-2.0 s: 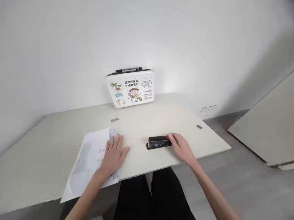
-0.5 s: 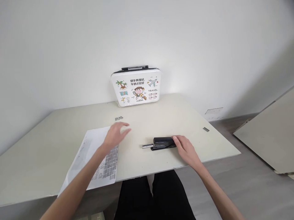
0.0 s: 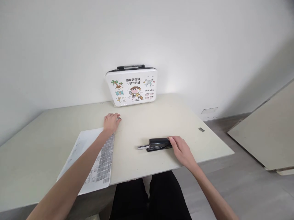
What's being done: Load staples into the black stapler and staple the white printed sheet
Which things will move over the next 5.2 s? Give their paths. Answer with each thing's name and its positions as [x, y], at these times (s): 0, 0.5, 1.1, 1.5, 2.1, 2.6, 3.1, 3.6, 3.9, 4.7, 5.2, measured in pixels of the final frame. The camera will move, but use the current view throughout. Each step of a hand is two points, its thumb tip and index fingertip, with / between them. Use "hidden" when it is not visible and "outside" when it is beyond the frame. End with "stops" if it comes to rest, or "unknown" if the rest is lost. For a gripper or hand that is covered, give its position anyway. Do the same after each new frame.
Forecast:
white printed sheet: [90, 159] [90, 159] [90, 159] [90, 159] [90, 159] [90, 159] [90, 159] [90, 159] [90, 159] [91, 160] [122, 151]
strip of silver staples: [119, 117] [132, 123] [139, 137] [141, 145] [142, 147] [143, 148] hidden hidden hidden hidden hidden
left hand: [120, 119]/[121, 117] [132, 120]/[134, 124] [139, 140]/[143, 137] [143, 146]/[146, 144] [143, 148]/[146, 147] [143, 149]/[146, 147] [141, 152]/[142, 148] [150, 155]/[150, 151] [152, 153]/[149, 153] [111, 194]/[110, 155] [146, 168]/[140, 146]
right hand: [171, 138]/[167, 143] [171, 138]/[168, 143] [171, 139]/[168, 143] [171, 139]/[168, 143] [171, 139]/[168, 143] [171, 139]/[169, 143] [171, 139]/[168, 142] [169, 141]/[165, 141] [169, 142]/[166, 140] [164, 150]/[164, 144] [163, 150]/[163, 143]

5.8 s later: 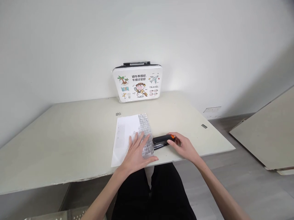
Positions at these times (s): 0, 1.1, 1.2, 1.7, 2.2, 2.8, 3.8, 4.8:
black stapler: [164, 141] [164, 141] [164, 141] [159, 143] [156, 145] stops
left hand: [157, 159]/[151, 135] [160, 153]/[155, 140] [161, 152]/[156, 138] [161, 151]/[153, 132] stops
right hand: [169, 140]/[167, 137] [172, 137]/[169, 137] [172, 136]/[168, 136] [152, 128]/[150, 131] [148, 132]/[149, 136] [149, 132]/[148, 136] [149, 133]/[149, 137] [150, 134]/[148, 135]

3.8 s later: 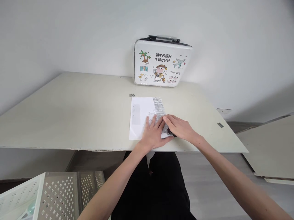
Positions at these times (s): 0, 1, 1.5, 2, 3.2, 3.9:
black stapler: [172, 131] [172, 132] [172, 131] [170, 132] [190, 130] [204, 123]
white printed sheet: [148, 117] [147, 117] [148, 117] [148, 117] [150, 117] [180, 116]
right hand: [166, 117]/[163, 122] [166, 119]/[162, 120] [167, 118]/[163, 121] [165, 118]/[162, 120] [201, 124]/[197, 134] [204, 125]/[203, 123]

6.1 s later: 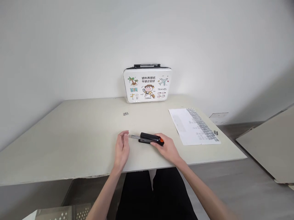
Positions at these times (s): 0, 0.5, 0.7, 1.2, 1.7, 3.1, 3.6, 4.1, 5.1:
black stapler: [151, 139] [148, 149] [148, 148] [155, 143] [132, 124] [123, 116] stops
strip of silver staples: hidden hidden [132, 145] [124, 146] [116, 146] [218, 131] stops
left hand: [127, 134]/[128, 132] [133, 137]/[138, 136] [133, 138]/[137, 137] [139, 145]/[140, 135] [116, 141]/[117, 138] [127, 135]/[128, 134] [131, 138]/[132, 139] [133, 141]/[134, 142] [133, 142]/[133, 142]
right hand: [152, 143]/[152, 139] [154, 154]/[145, 155] [157, 153]/[147, 154] [160, 148]/[157, 142] [132, 126]/[134, 123] [219, 133]/[220, 133] [189, 138]/[188, 138] [168, 141]/[165, 143] [168, 140]/[165, 142]

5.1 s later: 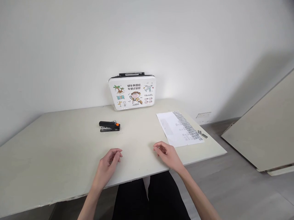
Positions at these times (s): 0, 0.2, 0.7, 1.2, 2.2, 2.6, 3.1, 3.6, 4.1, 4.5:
white printed sheet: [179, 128] [179, 128] [179, 128] [178, 129] [106, 170] [94, 172] [95, 168] [99, 163] stops
left hand: [120, 153]/[121, 153] [120, 153]/[121, 154] [120, 153]/[121, 154] [120, 153]/[122, 154] [104, 162]/[105, 151] [92, 163]/[92, 150] [84, 157]/[82, 150] [80, 151]/[79, 150] [111, 127]/[111, 121] [112, 124]/[111, 124]
right hand: [155, 147]/[154, 149] [155, 147]/[154, 150] [155, 148]/[154, 150] [174, 147]/[174, 139] [138, 176]/[131, 162] [167, 138]/[163, 141] [165, 142]/[163, 145] stops

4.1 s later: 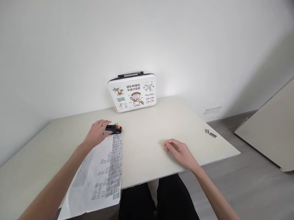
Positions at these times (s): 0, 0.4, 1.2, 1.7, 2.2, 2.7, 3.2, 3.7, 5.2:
black stapler: [113, 129] [112, 128] [165, 145] [163, 148] stops
strip of silver staples: hidden hidden [114, 125] [114, 125] [114, 125] [114, 125] [113, 125] [111, 127] [143, 151]
left hand: [112, 130]/[112, 124] [112, 128]/[112, 127] [165, 150]/[164, 144] [156, 152]/[152, 149] [152, 153]/[150, 153] [138, 150]/[137, 145] [116, 126]/[112, 124] [110, 128]/[111, 128] [145, 150]/[146, 150]
right hand: [167, 144]/[165, 147] [167, 142]/[165, 146] [174, 135]/[168, 138] [173, 137]/[168, 138] [169, 139]/[165, 143] [170, 139]/[165, 144] [169, 138]/[164, 144] [169, 139]/[165, 145] [170, 139]/[166, 145]

